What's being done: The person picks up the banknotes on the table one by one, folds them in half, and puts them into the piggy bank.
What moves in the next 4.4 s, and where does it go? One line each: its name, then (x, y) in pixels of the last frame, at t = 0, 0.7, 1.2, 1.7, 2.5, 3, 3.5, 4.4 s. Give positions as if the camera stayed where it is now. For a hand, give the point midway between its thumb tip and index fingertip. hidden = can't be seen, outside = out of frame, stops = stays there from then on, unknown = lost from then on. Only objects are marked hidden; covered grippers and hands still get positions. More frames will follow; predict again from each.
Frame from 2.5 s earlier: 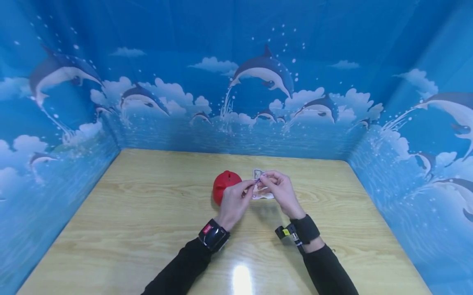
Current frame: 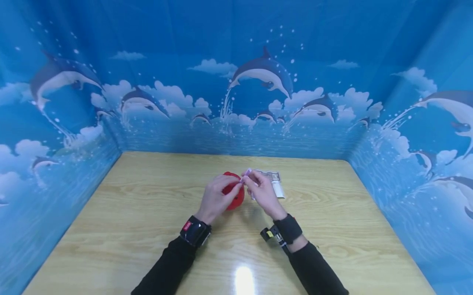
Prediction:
purple banknote: (246, 175) (245, 178) (238, 176) (233, 173) (230, 174) (229, 175) (229, 175) hidden
left hand: (240, 183) (232, 183) stops
right hand: (241, 177) (241, 177) (235, 175) (230, 172) (228, 174) stops

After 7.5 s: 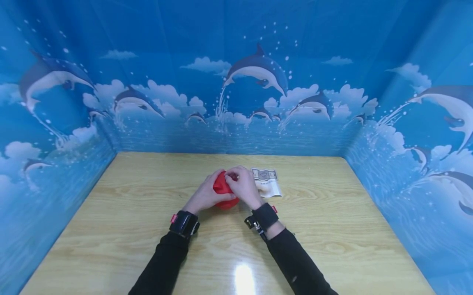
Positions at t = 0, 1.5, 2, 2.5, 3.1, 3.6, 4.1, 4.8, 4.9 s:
pale pink and orange banknote: (267, 189) (267, 189) (267, 189) (267, 189) (260, 186) (260, 186) (262, 186) (268, 178) (269, 177)
left hand: (228, 182) (229, 177) (244, 180) (268, 191) (263, 203) (260, 201) (261, 201) (266, 188) (266, 187)
right hand: (224, 175) (243, 178) (258, 175) (269, 175) (269, 184) (267, 188) (270, 185) (270, 177) (269, 175)

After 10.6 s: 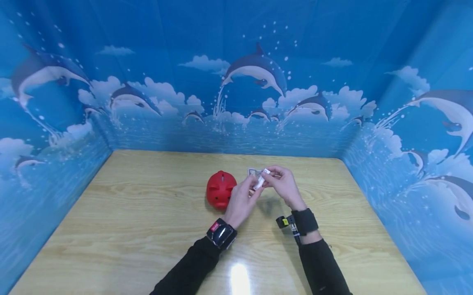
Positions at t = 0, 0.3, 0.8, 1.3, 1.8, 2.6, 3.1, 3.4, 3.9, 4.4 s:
pale pink and orange banknote: (262, 179) (261, 178) (259, 175) (256, 176) (249, 179) (240, 176) (238, 173) (236, 173) (230, 171) (228, 170)
left hand: (260, 185) (259, 185) (256, 182) (252, 183) (243, 189) (233, 186) (225, 183) stops
right hand: (261, 173) (258, 173) (254, 175) (250, 176) (244, 180) (235, 177) (233, 173) (232, 173) (225, 171) (221, 172)

